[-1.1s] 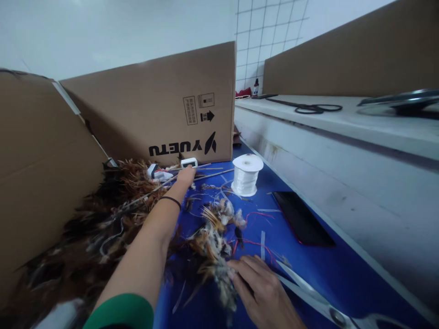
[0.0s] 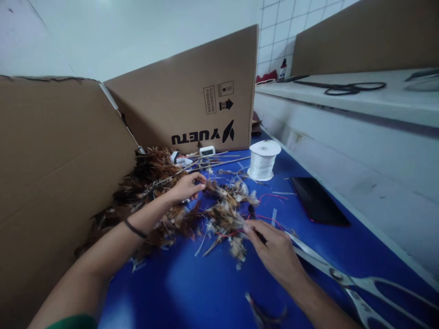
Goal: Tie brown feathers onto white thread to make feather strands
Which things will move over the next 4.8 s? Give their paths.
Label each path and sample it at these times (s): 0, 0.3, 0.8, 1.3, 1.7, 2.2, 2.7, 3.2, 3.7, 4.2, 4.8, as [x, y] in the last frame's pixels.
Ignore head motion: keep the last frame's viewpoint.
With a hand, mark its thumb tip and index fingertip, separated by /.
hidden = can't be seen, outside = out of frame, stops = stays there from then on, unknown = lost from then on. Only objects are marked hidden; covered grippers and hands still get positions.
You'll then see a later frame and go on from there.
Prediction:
tan and white feather tuft: hidden hidden hidden hidden hidden hidden [176, 194] [179, 196] [167, 201] [163, 217] [174, 227]
small brown feather tuft: [213, 188] [195, 209] [176, 202] hidden hidden hidden hidden hidden hidden hidden hidden
left hand: [208, 187]/[207, 184] [191, 219]/[195, 214] [173, 204]/[176, 198] [163, 198]/[162, 191] [155, 196]/[154, 192] [179, 204]/[181, 205] [174, 204]/[176, 204] [172, 198]/[172, 197] [159, 202]/[166, 204] [162, 212]/[168, 215] [172, 219]/[178, 228]
right hand: [249, 228]/[243, 225] [247, 229]/[241, 226] [247, 228]/[243, 226] [246, 229]/[243, 227] [245, 231]/[242, 229] [245, 230]/[241, 228] [245, 231]/[241, 229] [244, 232]/[240, 230] [237, 240]/[234, 235] [192, 234]/[188, 230] [184, 216]/[186, 224]

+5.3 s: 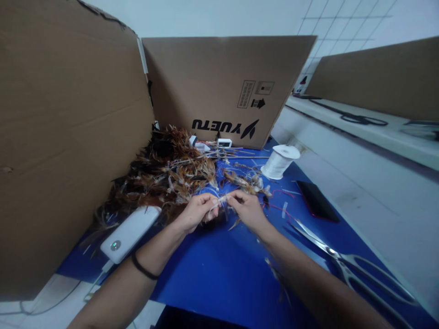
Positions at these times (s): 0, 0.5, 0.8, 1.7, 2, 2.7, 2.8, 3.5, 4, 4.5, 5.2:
tan and white feather tuft: [217, 206] [220, 201] [221, 205] [222, 212] [221, 213] [221, 218] [221, 221] [225, 221] [224, 226] [229, 232] [246, 252]
left hand: [219, 199]/[216, 209] [219, 198]/[218, 204] [222, 201]/[219, 210] [222, 204]/[222, 215] [221, 205]/[222, 217] [225, 206]/[225, 211] [226, 207]/[226, 212] [223, 205]/[223, 209] [225, 208]/[225, 213] [225, 217]/[226, 216] [244, 230]/[242, 230]
right hand: [228, 198]/[225, 203] [226, 201]/[225, 208] [229, 208]/[227, 216] [230, 208]/[227, 210] [228, 207]/[226, 211] [227, 207]/[228, 209] [228, 209]/[227, 210] [231, 211]/[230, 211] [231, 211]/[230, 215] [234, 218]/[232, 220] [253, 234]/[251, 236]

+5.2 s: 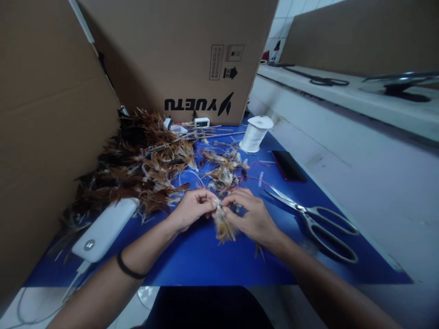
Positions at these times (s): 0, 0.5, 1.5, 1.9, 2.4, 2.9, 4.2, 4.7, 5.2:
tan and white feather tuft: [222, 224] [233, 229] [237, 220] [233, 211] [230, 205] [226, 195] [250, 191] [241, 196] [238, 195]
left hand: [219, 204]/[218, 205] [230, 208]/[228, 209] [231, 207]/[229, 208] [229, 207]/[227, 208] [225, 200]/[225, 202] [209, 188]/[209, 191] [254, 198]/[250, 199] [208, 202]/[209, 205] [153, 188]/[160, 183]
right hand: [227, 206]/[225, 209] [236, 210]/[236, 215] [239, 211]/[240, 214] [242, 210]/[240, 215] [242, 209]/[239, 215] [255, 199]/[255, 203] [255, 195]/[257, 198] [248, 198]/[249, 195] [247, 198]/[246, 195]

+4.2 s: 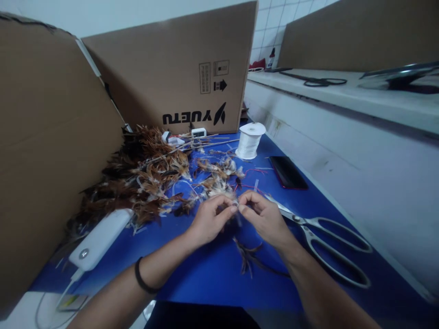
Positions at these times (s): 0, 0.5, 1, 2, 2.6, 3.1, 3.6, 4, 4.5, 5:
tan and white feather tuft: [235, 201] [227, 206] [225, 205] [228, 203] hidden hidden hidden hidden hidden hidden
mottled brown feather bunch: [216, 186] [216, 186] [216, 186] [216, 186] [216, 186] [216, 186] [216, 186] [217, 195] stops
long dark feathers: [247, 255] [247, 255] [247, 255] [247, 255] [231, 229] [220, 211] [219, 212] [211, 207] hidden hidden
left hand: [237, 208]/[235, 210] [196, 212]/[198, 216] [148, 199]/[155, 193] [206, 206]/[211, 204] [219, 220]/[224, 216] [217, 213]/[219, 214] [217, 211]/[219, 214] [209, 204]/[209, 210] [201, 196]/[203, 200] [178, 184]/[175, 189]
right hand: [240, 205]/[242, 208] [234, 208]/[237, 205] [233, 209]/[234, 205] [243, 206]/[242, 206] [237, 231]/[237, 236] [229, 209]/[224, 212] [226, 212]/[221, 211] [227, 212]/[222, 214] [229, 208]/[229, 210] [231, 206]/[232, 210]

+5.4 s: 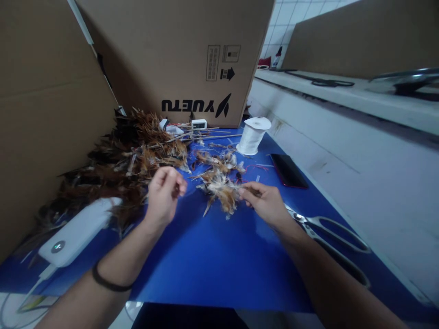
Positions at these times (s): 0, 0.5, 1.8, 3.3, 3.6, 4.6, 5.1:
short red string: hidden hidden hidden [217, 198] [220, 206] [227, 219] [187, 222]
left hand: [169, 169]/[167, 176] [204, 198]/[208, 196] [210, 198]/[211, 195] [202, 192]/[206, 192] [210, 202]/[215, 203] [210, 207]/[212, 211] [174, 211]/[179, 212]
right hand: [238, 191]/[237, 194] [238, 188]/[236, 191] [230, 195]/[226, 195] [233, 193]/[229, 185] [230, 198]/[219, 189] [234, 192]/[228, 193] [224, 204]/[219, 188]

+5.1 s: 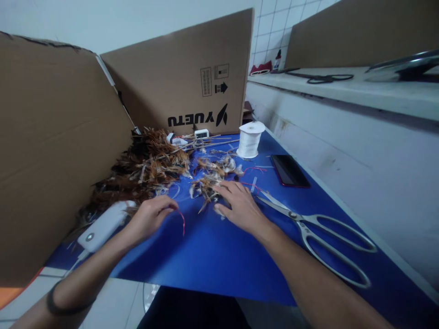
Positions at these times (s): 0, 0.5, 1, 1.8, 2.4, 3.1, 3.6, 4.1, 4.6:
mottled brown feather bunch: [208, 189] [211, 189] [215, 190] [218, 192] [214, 195] [214, 197] [211, 198] [218, 197] [217, 197]
short red string: [182, 218] [193, 182] hidden hidden hidden hidden [161, 219] stops
left hand: [172, 209]/[177, 210] [189, 186]/[192, 181] [210, 171]/[212, 171] [215, 194]/[215, 191] [212, 191]/[215, 197] [214, 193]/[214, 198] [209, 192]/[210, 197] [215, 199]/[216, 205] [213, 193]/[214, 199]
right hand: [218, 203]/[213, 189] [225, 200]/[224, 207] [224, 200]/[225, 205] [224, 190]/[219, 193] [220, 193]/[218, 198] [225, 190]/[223, 195] [217, 197]/[215, 203] [229, 188]/[227, 193] [231, 194]/[228, 199]

